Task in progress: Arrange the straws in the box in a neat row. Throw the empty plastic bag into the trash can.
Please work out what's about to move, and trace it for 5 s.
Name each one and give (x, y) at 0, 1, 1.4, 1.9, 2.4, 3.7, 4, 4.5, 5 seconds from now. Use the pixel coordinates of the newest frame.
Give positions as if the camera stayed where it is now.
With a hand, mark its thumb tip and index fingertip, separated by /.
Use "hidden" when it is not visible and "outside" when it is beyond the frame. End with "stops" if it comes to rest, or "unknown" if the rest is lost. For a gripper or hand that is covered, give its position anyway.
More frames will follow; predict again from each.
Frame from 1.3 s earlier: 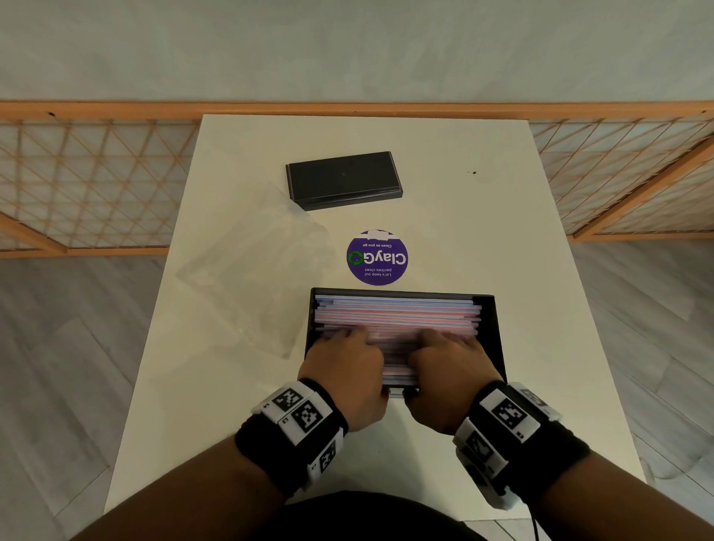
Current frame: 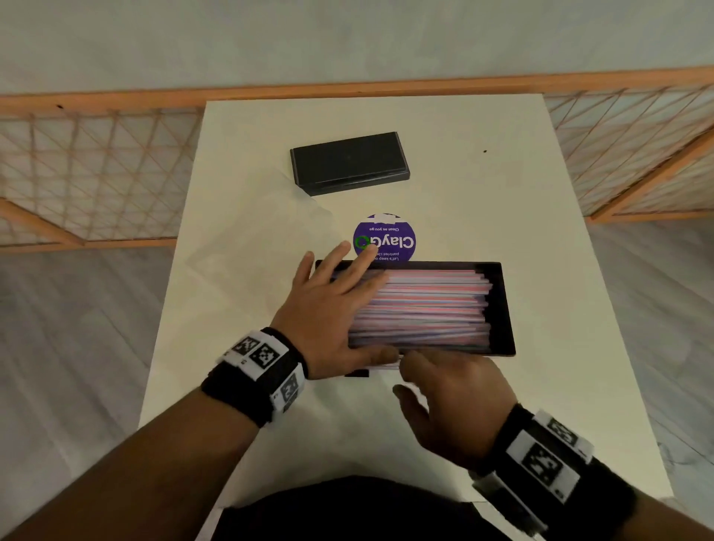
black rectangular box: (415, 309) (415, 309) (414, 309) (411, 308) (417, 286) (396, 302) stops
bunch of pink and blue straws: (411, 310) (404, 309) (402, 311) (401, 309) (415, 288) (393, 304) (391, 305) stops
left hand: (398, 347)/(385, 271) (315, 265)/(345, 252) (327, 269)/(313, 246) (335, 288)/(314, 250) (314, 240)/(344, 267) (376, 252)/(372, 283) (372, 256)/(373, 303) (382, 266)/(378, 312) (371, 290)/(371, 288)
right hand: (402, 390)/(409, 378) (366, 361)/(399, 299) (367, 359)/(388, 311) (402, 341)/(423, 328) (520, 276)/(509, 283) (404, 296)/(414, 308) (401, 294)/(411, 301) (399, 282)/(407, 284) (398, 282)/(405, 286)

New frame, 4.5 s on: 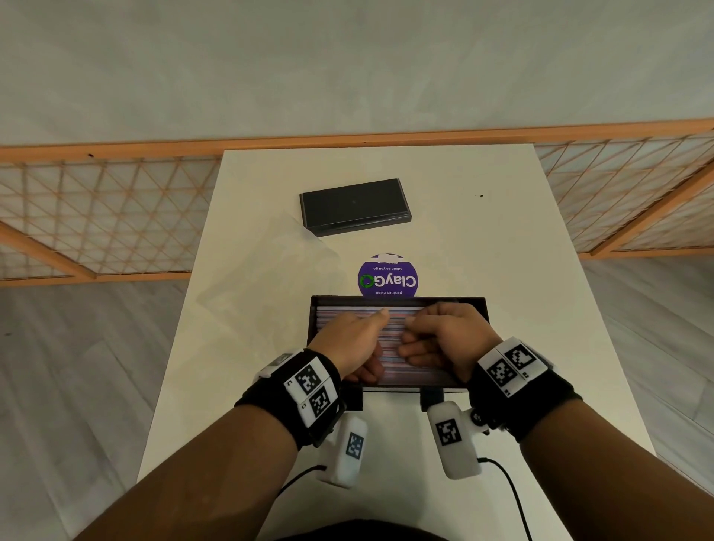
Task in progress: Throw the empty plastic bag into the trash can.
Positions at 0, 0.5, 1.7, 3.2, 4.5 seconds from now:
clear plastic bag: (268, 286) (268, 286) (285, 257) (449, 318) (292, 393)
left hand: (386, 308)/(383, 352) (376, 331)/(376, 328) (262, 296)/(257, 296) (482, 358)/(455, 271) (321, 409)/(295, 339)
right hand: (403, 323)/(410, 326) (402, 323)/(409, 327) (434, 261)/(444, 258) (441, 297)/(460, 331) (268, 392)/(277, 421)

